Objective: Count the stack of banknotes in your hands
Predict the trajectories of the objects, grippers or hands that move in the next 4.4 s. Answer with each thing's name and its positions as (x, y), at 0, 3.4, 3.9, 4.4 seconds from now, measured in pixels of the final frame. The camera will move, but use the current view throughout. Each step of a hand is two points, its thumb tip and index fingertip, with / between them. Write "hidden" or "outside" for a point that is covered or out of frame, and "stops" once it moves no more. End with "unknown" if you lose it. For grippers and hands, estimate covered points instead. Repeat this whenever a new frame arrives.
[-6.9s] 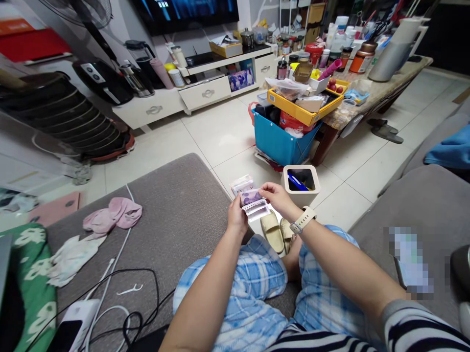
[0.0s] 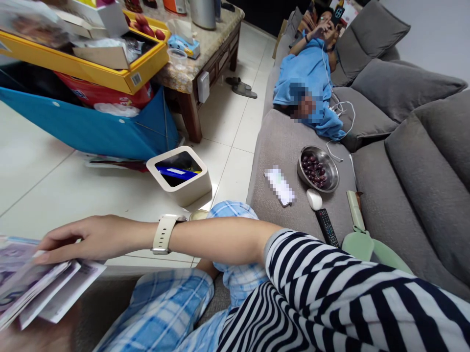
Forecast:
stack of purple banknotes: (37, 279) (43, 271) (31, 276) (37, 280)
right hand: (35, 283)/(42, 271) (36, 269)/(57, 251) (40, 266)/(47, 256) (41, 256)/(51, 258)

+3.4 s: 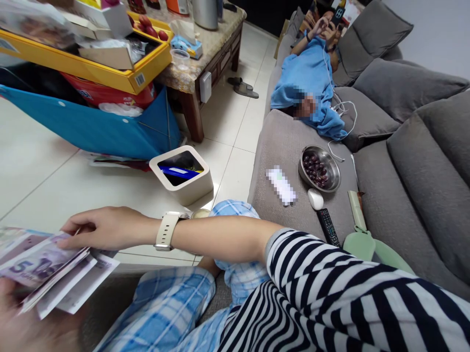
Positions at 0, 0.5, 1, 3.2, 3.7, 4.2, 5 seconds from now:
stack of purple banknotes: (50, 266) (39, 271) (44, 275) (61, 268) (38, 271) (52, 279) (50, 278)
right hand: (44, 264)/(63, 247) (47, 261)/(54, 251) (48, 252)/(58, 254) (71, 259)/(60, 247) (38, 257)/(59, 246) (43, 255)/(73, 243) (40, 258)/(70, 252)

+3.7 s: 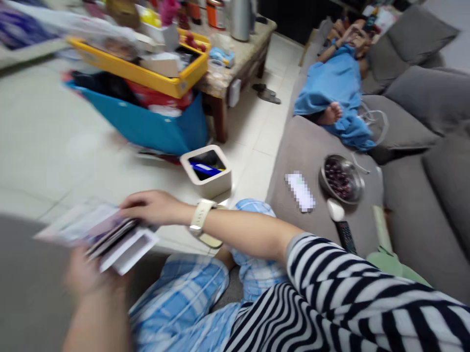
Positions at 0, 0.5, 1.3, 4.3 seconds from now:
stack of purple banknotes: (105, 235) (114, 242) (112, 241) (102, 231)
right hand: (106, 223)/(119, 217) (112, 222)/(130, 216) (110, 224)/(127, 223) (116, 221)/(124, 225)

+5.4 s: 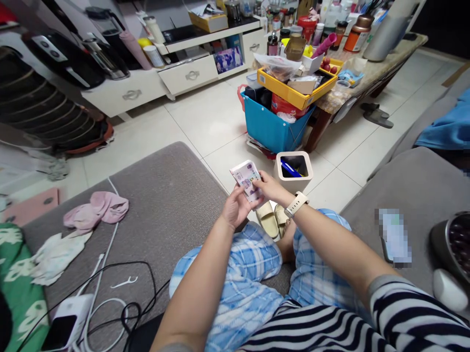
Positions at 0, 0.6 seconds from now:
stack of purple banknotes: (248, 182) (241, 195)

